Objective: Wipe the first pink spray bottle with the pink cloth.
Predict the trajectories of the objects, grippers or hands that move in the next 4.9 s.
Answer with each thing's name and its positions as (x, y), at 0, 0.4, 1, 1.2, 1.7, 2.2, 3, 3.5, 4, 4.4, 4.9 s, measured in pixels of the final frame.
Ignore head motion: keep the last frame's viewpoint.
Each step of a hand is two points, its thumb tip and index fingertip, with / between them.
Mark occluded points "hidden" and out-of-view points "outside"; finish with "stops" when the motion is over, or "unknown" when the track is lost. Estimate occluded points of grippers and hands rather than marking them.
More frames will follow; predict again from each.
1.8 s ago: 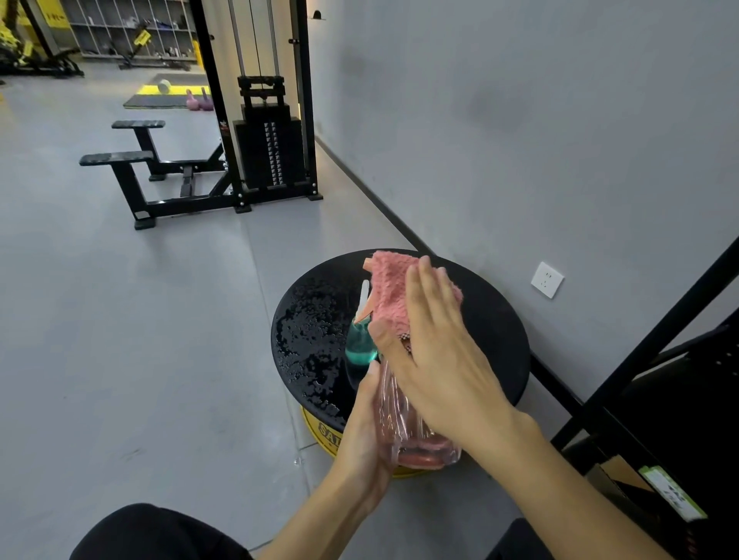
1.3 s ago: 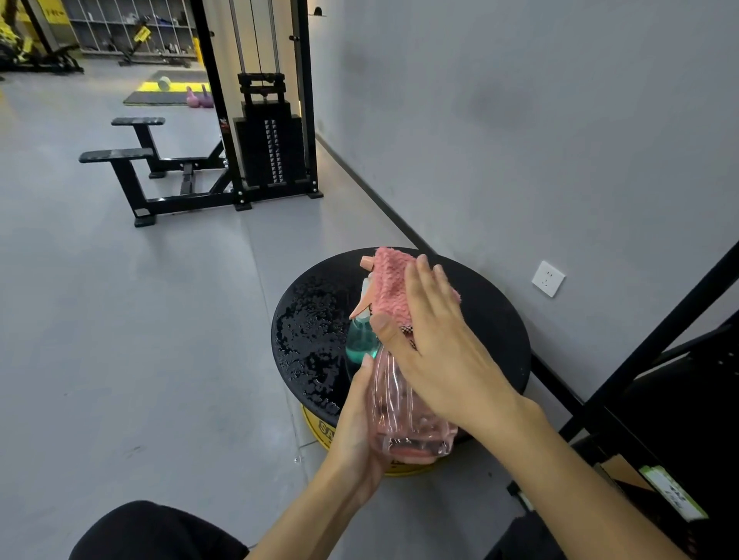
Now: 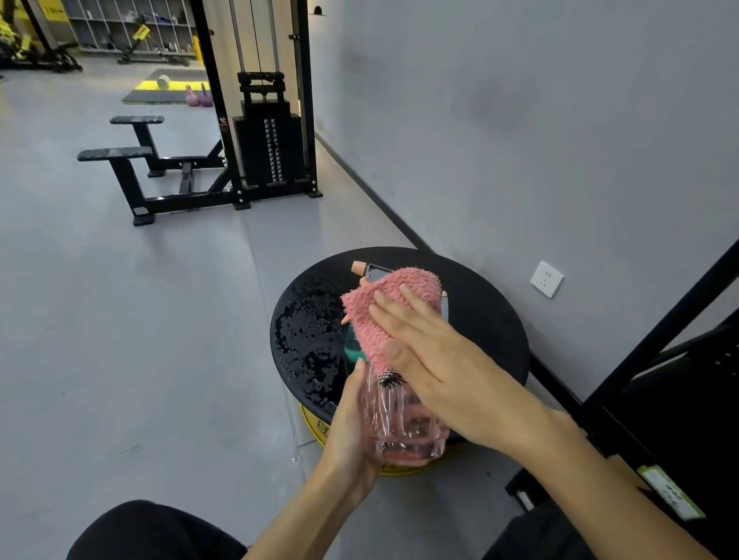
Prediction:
pink cloth: (387, 312) (395, 313) (411, 306) (404, 304) (395, 303) (388, 305) (391, 313) (371, 312) (386, 309) (390, 307) (395, 307)
pink spray bottle with grey trigger: (401, 387) (399, 385) (414, 395) (411, 395) (403, 394) (402, 393) (401, 389) (397, 395) (403, 387) (404, 384) (412, 396)
left hand: (369, 355)/(422, 370) (368, 355)/(411, 361) (387, 362)/(433, 380) (385, 361)/(432, 381) (380, 359)/(422, 365) (379, 362)/(426, 379) (376, 365)/(425, 379) (377, 359)/(420, 369) (423, 421)/(433, 387) (433, 426)/(426, 375) (442, 446)/(433, 390)
right hand: (383, 340)/(372, 293) (383, 345)/(388, 286) (361, 334)/(365, 279) (360, 323)/(370, 268) (363, 338)/(369, 274) (364, 342)/(361, 287) (371, 351)/(373, 294) (350, 345)/(340, 301) (381, 331)/(375, 285) (389, 334)/(384, 280) (354, 350)/(376, 278)

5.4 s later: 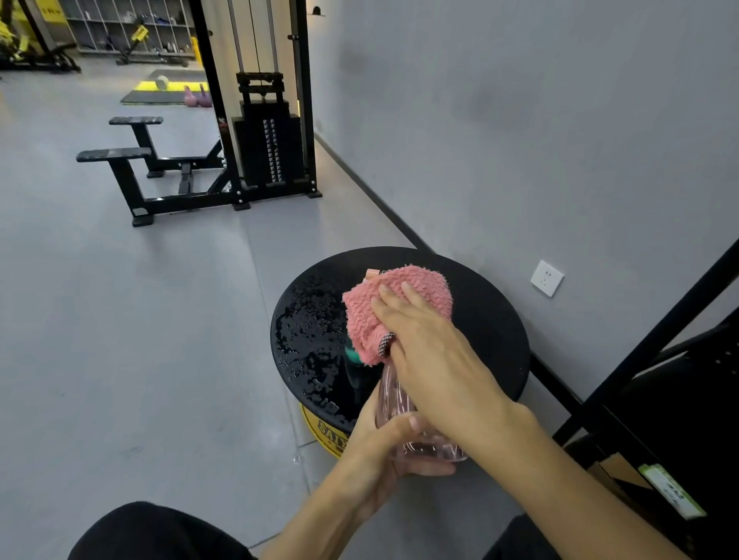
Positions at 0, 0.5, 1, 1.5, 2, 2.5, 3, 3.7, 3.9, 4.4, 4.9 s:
pink cloth: (390, 307) (391, 357) (383, 357) (390, 361) (392, 353) (396, 355) (387, 351) (391, 344) (392, 349) (399, 348) (402, 347)
pink spray bottle with grey trigger: (410, 393) (405, 365) (403, 365) (407, 369) (405, 371) (407, 370) (407, 370) (401, 351) (402, 355) (407, 366) (407, 371)
left hand: (436, 431)/(429, 372) (439, 431)/(429, 384) (434, 433)/(424, 379) (427, 448)/(434, 394) (425, 441)/(432, 394) (416, 467)/(432, 397) (397, 441)/(424, 395) (418, 429)/(423, 377) (423, 419)/(423, 371) (427, 424)/(429, 380) (427, 428)/(427, 371)
right hand: (405, 336)/(369, 280) (390, 382)/(382, 307) (390, 350)/(381, 300) (413, 349)/(400, 292) (405, 336)/(408, 285) (403, 356)/(411, 287) (408, 339)/(401, 278) (390, 353)/(396, 290) (404, 342)/(402, 290) (411, 343)/(410, 295) (419, 347)/(417, 298)

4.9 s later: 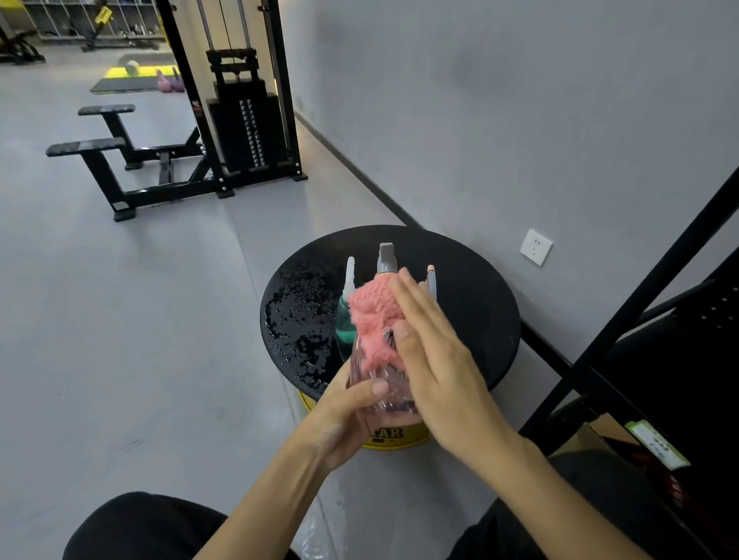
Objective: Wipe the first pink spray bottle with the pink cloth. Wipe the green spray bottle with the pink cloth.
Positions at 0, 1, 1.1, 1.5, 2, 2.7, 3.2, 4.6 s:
pink cloth: (378, 320) (365, 351) (362, 354) (353, 335) (352, 337) (350, 345) (371, 354) (398, 357)
pink spray bottle with grey trigger: (385, 344) (359, 319) (361, 319) (364, 328) (342, 321) (295, 309) (305, 313) (303, 315)
green spray bottle: (346, 312) (346, 312) (346, 312) (346, 312) (346, 312) (346, 312) (346, 312) (337, 248)
left hand: (402, 398)/(408, 344) (345, 331)/(386, 323) (339, 325)/(387, 326) (329, 330)/(390, 321) (320, 325)/(364, 316) (311, 324)/(298, 307) (318, 335)/(306, 312) (357, 331)/(349, 303)
right hand: (394, 318)/(392, 269) (373, 369)/(388, 305) (363, 373)/(374, 308) (351, 342)/(363, 280) (340, 345)/(366, 284) (349, 347)/(349, 324) (371, 356)/(371, 340) (399, 361)/(395, 341)

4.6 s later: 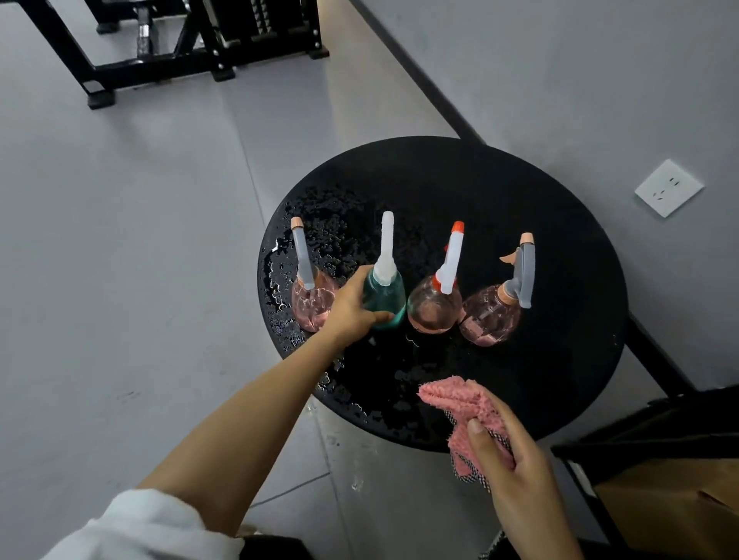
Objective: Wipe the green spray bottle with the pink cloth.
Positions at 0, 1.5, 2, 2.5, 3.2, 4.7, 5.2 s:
pink cloth: (468, 418) hidden outside outside outside outside outside
left hand: (391, 318)/(381, 273) outside/(493, 518) outside/(536, 526) outside outside/(524, 518) outside outside

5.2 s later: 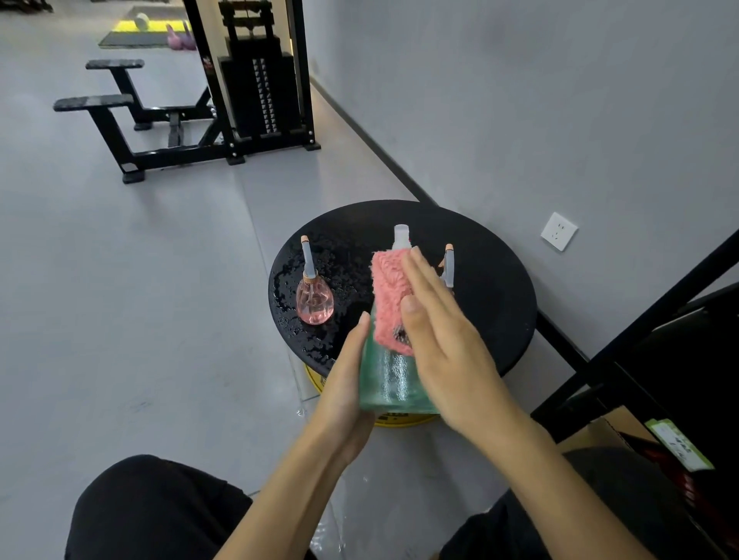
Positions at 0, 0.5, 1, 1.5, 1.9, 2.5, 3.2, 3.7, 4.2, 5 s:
pink cloth: (394, 298) (396, 304) (409, 299) (399, 301) (396, 326) (401, 316) (402, 290) (393, 299) (394, 296) (402, 239)
green spray bottle: (398, 341) (400, 336) (414, 349) (410, 341) (401, 334) (408, 344) stops
left hand: (372, 312)/(417, 315) (373, 312)/(415, 314) (393, 321)/(436, 330) (381, 323)/(421, 322) (381, 322)/(419, 322) (389, 332)/(428, 324) (390, 326)/(431, 326) (376, 323)/(417, 315) (378, 321)/(421, 316) (372, 326)/(422, 330)
right hand: (404, 295)/(405, 249) (402, 301)/(405, 256) (418, 294)/(420, 248) (411, 294)/(408, 249) (390, 345)/(397, 271) (396, 328)/(408, 259) (401, 302)/(412, 231) (394, 310)/(398, 242) (397, 303)/(404, 239) (415, 231)/(410, 195)

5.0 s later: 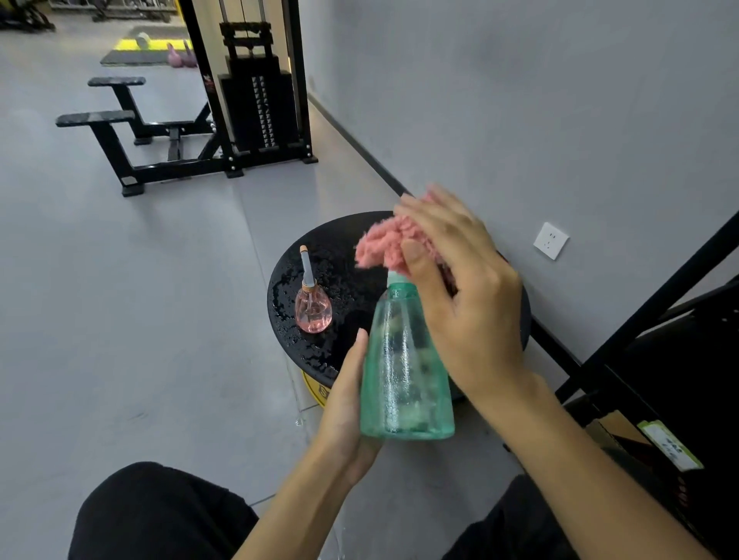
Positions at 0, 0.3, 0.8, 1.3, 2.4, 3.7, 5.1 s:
pink cloth: (398, 245) (394, 252) (402, 258) (398, 258) (406, 271) stops
green spray bottle: (405, 349) (401, 349) (413, 363) (411, 363) (414, 367) (407, 368) (418, 372)
left hand: (371, 329)/(418, 332) (417, 374)/(425, 334) (421, 393)/(435, 353) (414, 396)/(432, 355) (420, 397)/(431, 358) (423, 401)/(431, 354) (426, 403)/(435, 358)
right hand: (410, 237)/(405, 204) (383, 275)/(387, 225) (385, 278)/(383, 229) (385, 288)/(388, 235) (394, 302)/(371, 267) (407, 310)/(398, 257) (385, 299)/(383, 246)

